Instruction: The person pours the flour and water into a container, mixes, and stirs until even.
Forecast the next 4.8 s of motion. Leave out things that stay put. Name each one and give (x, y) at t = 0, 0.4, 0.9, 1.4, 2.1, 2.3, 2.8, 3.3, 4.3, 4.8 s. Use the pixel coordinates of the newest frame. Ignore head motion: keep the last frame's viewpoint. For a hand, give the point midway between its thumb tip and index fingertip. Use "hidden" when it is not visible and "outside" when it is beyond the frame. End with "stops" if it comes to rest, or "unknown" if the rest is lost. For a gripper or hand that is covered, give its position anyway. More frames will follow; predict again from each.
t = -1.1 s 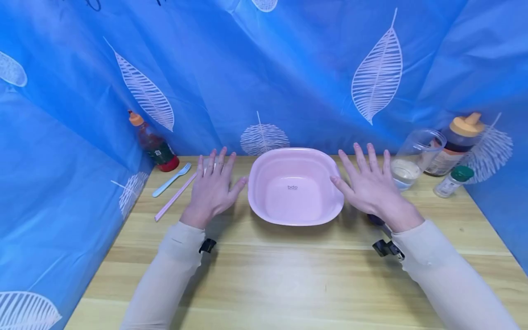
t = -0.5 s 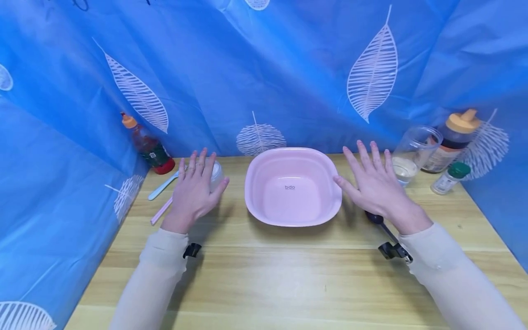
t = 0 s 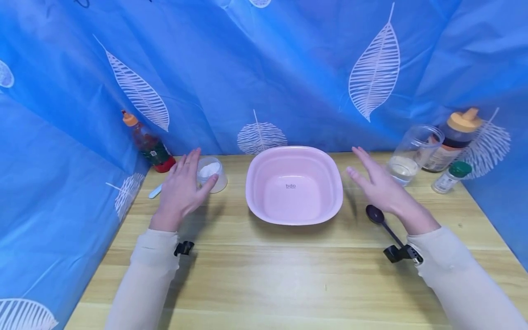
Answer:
small clear plastic jar of flour: (212, 174) (212, 174) (212, 174) (211, 174) (211, 174) (212, 175) (214, 176) (218, 177) (233, 170) (243, 163)
left hand: (206, 161) (194, 163) (198, 172) (207, 175) (208, 172) (209, 173) (210, 175) (215, 174) (229, 169) (239, 164)
right hand: (353, 157) (361, 159) (345, 172) (341, 175) (338, 174) (339, 174) (339, 173) (340, 172) stops

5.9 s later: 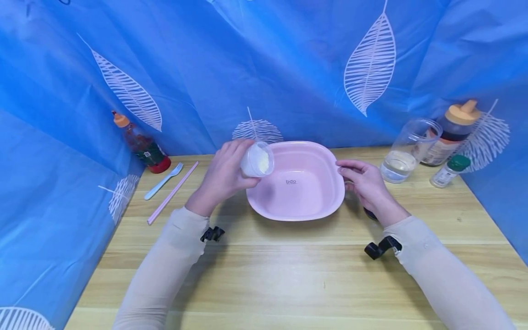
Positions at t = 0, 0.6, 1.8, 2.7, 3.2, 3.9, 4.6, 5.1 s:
small clear plastic jar of flour: (257, 160) (263, 162) (269, 167) (271, 167) stops
left hand: (257, 162) (265, 163) (272, 167) (275, 170) stops

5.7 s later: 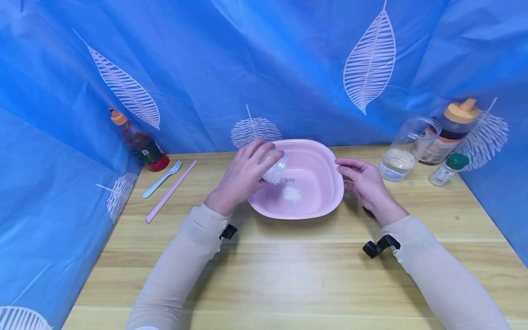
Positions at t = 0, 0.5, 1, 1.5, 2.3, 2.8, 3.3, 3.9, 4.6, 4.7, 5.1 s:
left hand: (276, 170) (277, 171) (277, 172) (276, 171) (278, 171) (279, 172) (280, 172) (281, 172) (273, 167) (272, 166) (265, 160)

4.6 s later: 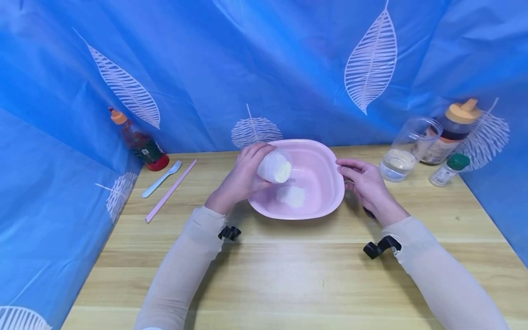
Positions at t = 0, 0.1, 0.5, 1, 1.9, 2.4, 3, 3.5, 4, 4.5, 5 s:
small clear plastic jar of flour: (274, 167) (273, 165) (266, 160) (257, 158) (231, 159) (214, 161) (208, 164) stops
left hand: (274, 167) (272, 166) (265, 160) (256, 155) (226, 154) (208, 157) (203, 162) (206, 164) (208, 165) (197, 168) (198, 167)

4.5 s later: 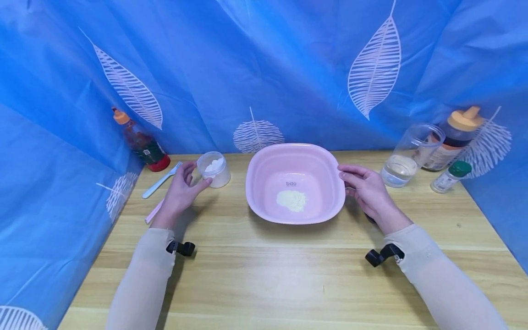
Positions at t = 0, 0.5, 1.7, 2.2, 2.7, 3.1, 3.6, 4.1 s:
left hand: (199, 169) (200, 169) (246, 176) (250, 178) stops
right hand: (340, 170) (340, 169) (340, 170) (345, 170) (371, 169) (405, 172) (423, 167) (414, 152)

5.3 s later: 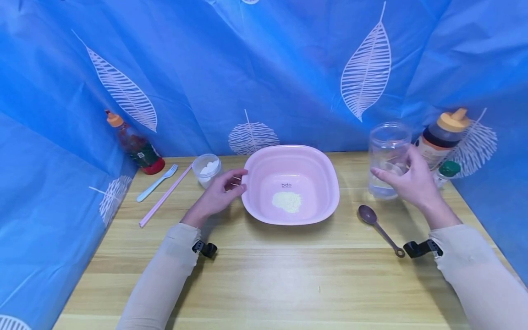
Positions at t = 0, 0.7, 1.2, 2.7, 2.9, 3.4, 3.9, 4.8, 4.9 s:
tall clear water cup: (388, 159) (363, 171) (354, 174) stops
right hand: (386, 156) (362, 171) (358, 177) (356, 180) (356, 179) stops

